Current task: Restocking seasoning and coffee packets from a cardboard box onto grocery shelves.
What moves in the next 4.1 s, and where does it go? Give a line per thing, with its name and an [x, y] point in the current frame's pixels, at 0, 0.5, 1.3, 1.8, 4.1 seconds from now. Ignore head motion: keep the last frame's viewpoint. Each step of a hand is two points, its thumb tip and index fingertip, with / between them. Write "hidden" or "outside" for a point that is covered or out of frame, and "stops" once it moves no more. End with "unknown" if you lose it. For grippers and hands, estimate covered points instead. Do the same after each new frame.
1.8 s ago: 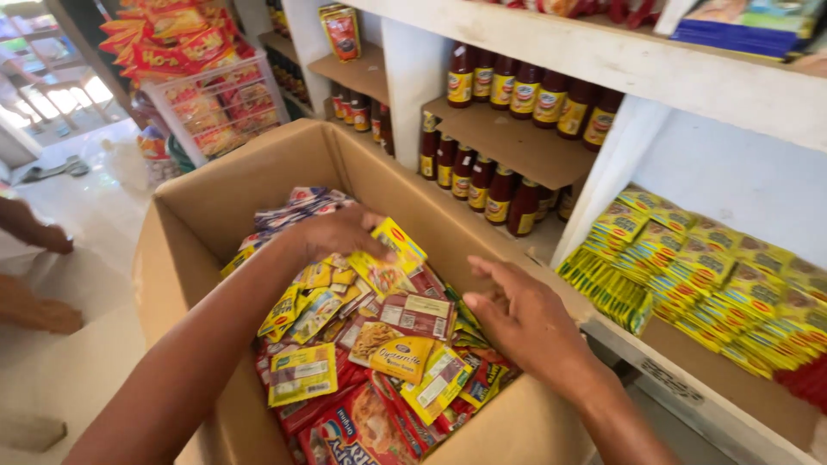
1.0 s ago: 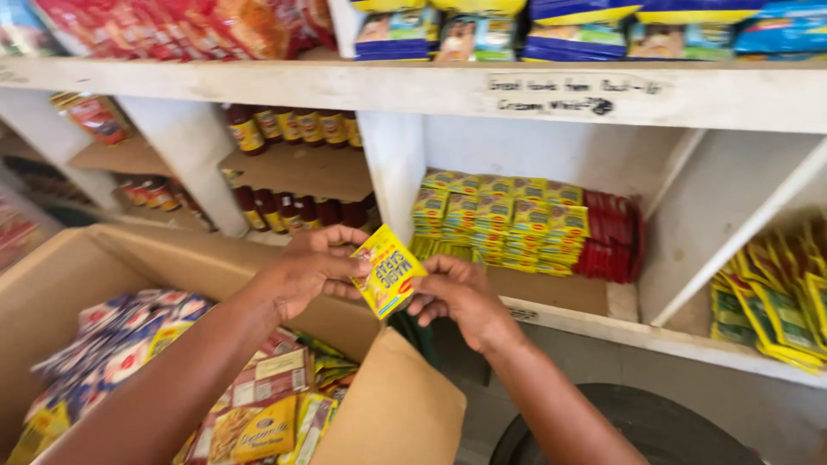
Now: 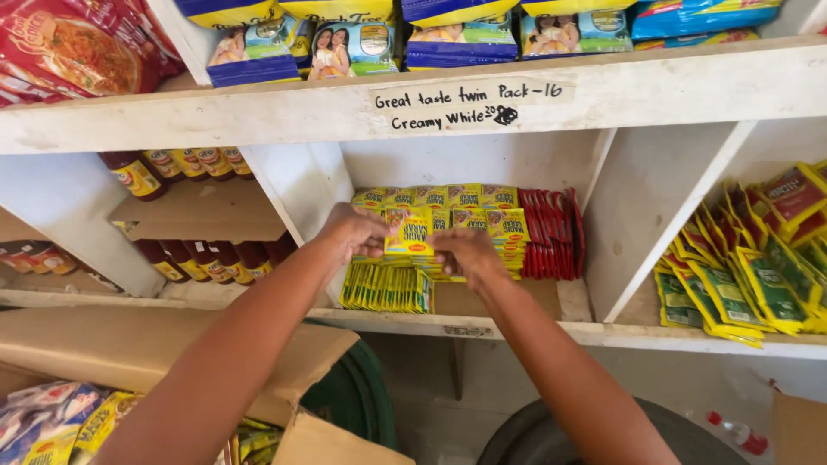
yellow Magic Sarap seasoning packet: [408, 231] [371, 222] [366, 223] stops
left hand: [394, 231]/[385, 225] [352, 206]/[348, 205] [359, 263]/[363, 268] [354, 260]/[355, 268] [84, 446]/[31, 431]
right hand: [428, 239]/[431, 243] [383, 222]/[388, 229] [387, 220]/[391, 231] [393, 206]/[399, 212] [449, 395]/[450, 377]

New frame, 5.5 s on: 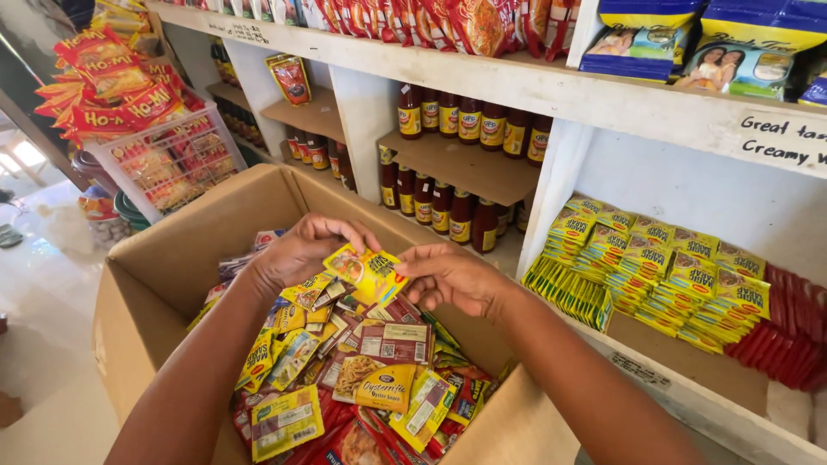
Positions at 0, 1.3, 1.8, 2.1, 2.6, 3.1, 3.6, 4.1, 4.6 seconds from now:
yellow Magic Sarap seasoning packet: [367, 273] [594, 195] [623, 234] [615, 241] [620, 243] [606, 231] stops
yellow Magic Sarap seasoning packet: [364, 269] [364, 269] [364, 269] [364, 269] [364, 269] [364, 269] [364, 269] [364, 269] [314, 266]
left hand: [349, 246]/[363, 246] [574, 198]/[573, 204] [610, 227]/[603, 224] [602, 237]/[594, 233] [605, 235]/[597, 231] [622, 230]/[614, 229] [463, 234]/[465, 236] [312, 262]/[298, 243] [311, 278]/[282, 261]
right hand: [401, 261]/[396, 269] [640, 205]/[632, 209] [655, 237]/[661, 239] [640, 245]/[649, 247] [644, 248]/[653, 247] [656, 248]/[663, 247] [486, 282]/[487, 271] [419, 341]/[423, 317] [411, 337]/[417, 314]

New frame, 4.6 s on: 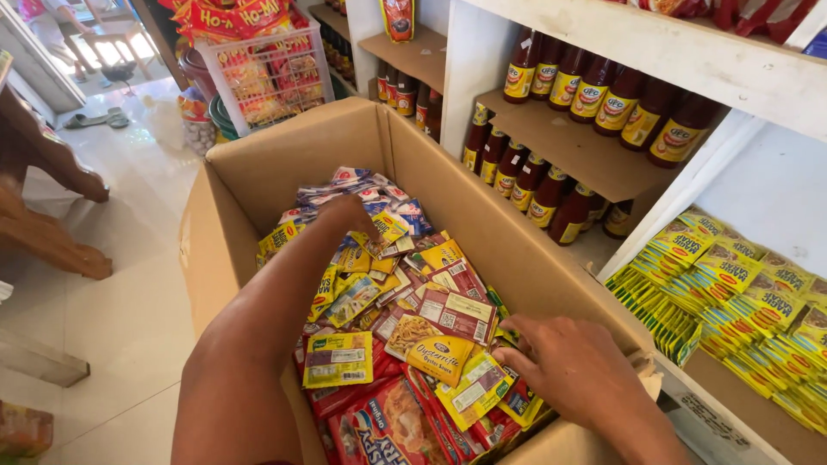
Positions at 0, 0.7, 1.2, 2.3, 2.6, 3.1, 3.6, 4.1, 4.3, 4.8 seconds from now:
yellow Magic Sarap seasoning packet: [384, 230] [393, 234] [484, 292] outside [813, 322] [789, 317] [812, 324] [825, 319] outside outside
left hand: [379, 242]/[353, 216] [387, 242]/[379, 225] [472, 291]/[483, 270] [806, 289]/[796, 283] [788, 296]/[775, 281] [768, 290]/[751, 288] [787, 296]/[770, 286] [790, 286]/[767, 284] [711, 265]/[678, 262] [365, 273]/[358, 260]
right hand: [497, 354]/[505, 327] [501, 350]/[508, 328] [502, 281]/[504, 272] outside outside [802, 337]/[808, 355] outside outside [751, 318]/[754, 309] [540, 383]/[536, 354]

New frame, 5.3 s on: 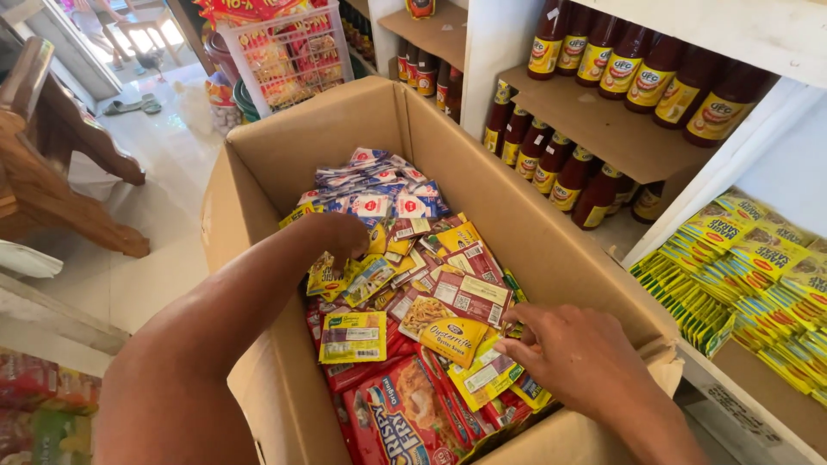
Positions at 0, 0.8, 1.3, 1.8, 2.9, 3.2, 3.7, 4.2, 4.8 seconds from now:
yellow Magic Sarap seasoning packet: [331, 276] [433, 290] [483, 241] [552, 218] outside outside outside outside outside
left hand: [331, 272]/[349, 258] [426, 275]/[441, 263] [458, 237]/[472, 230] [535, 254]/[545, 238] outside outside outside outside [689, 215]/[679, 219]
right hand: [507, 346]/[511, 318] [506, 338]/[513, 316] [548, 282]/[553, 249] [585, 238]/[576, 238] outside outside outside outside [760, 300]/[782, 289]

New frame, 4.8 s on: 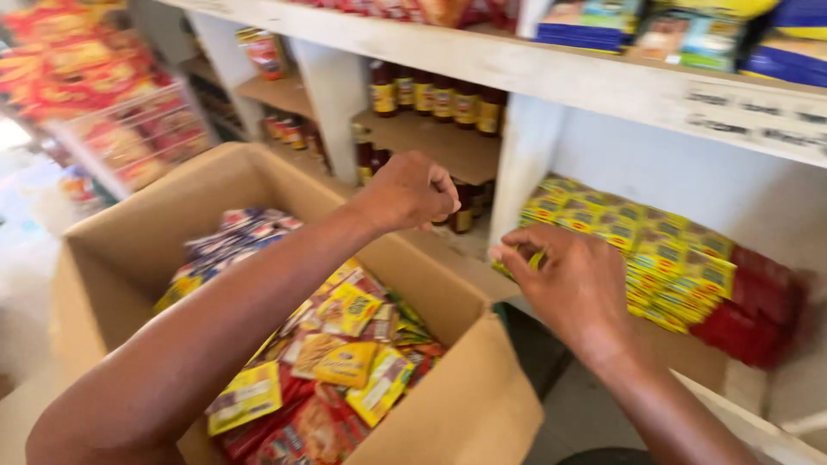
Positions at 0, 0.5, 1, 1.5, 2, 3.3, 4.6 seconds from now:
yellow Magic Sarap seasoning packet: [349, 310] [355, 311] [355, 309] [389, 293] [407, 251] [649, 208] hidden
left hand: [450, 205]/[450, 209] [330, 317]/[357, 291] [323, 331]/[352, 293] [352, 327]/[372, 298] [370, 255]/[373, 255] [635, 198]/[624, 195] [590, 205]/[582, 194]
right hand: [494, 255]/[510, 243] [376, 336]/[381, 317] [367, 352]/[378, 323] [377, 302]/[395, 282] [420, 250]/[422, 261] [671, 223]/[681, 217] [632, 250]/[641, 242]

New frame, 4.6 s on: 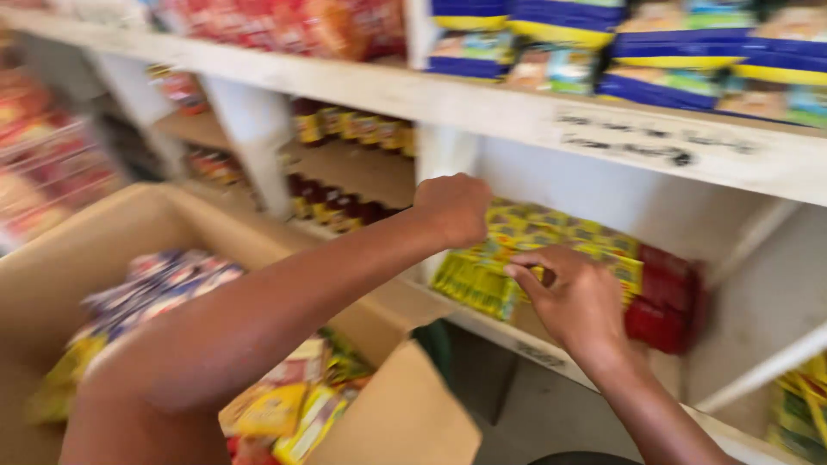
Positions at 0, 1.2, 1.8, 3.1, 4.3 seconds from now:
yellow Magic Sarap seasoning packet: hidden hidden [114, 353] [498, 234] [516, 207]
left hand: [474, 228]/[468, 218] [64, 360]/[65, 351] [114, 373]/[111, 371] [474, 239]/[472, 241] [494, 194]/[490, 197]
right hand: [509, 271]/[517, 262] [276, 400]/[272, 366] [269, 410]/[266, 376] [510, 244]/[502, 244] [542, 224]/[534, 218]

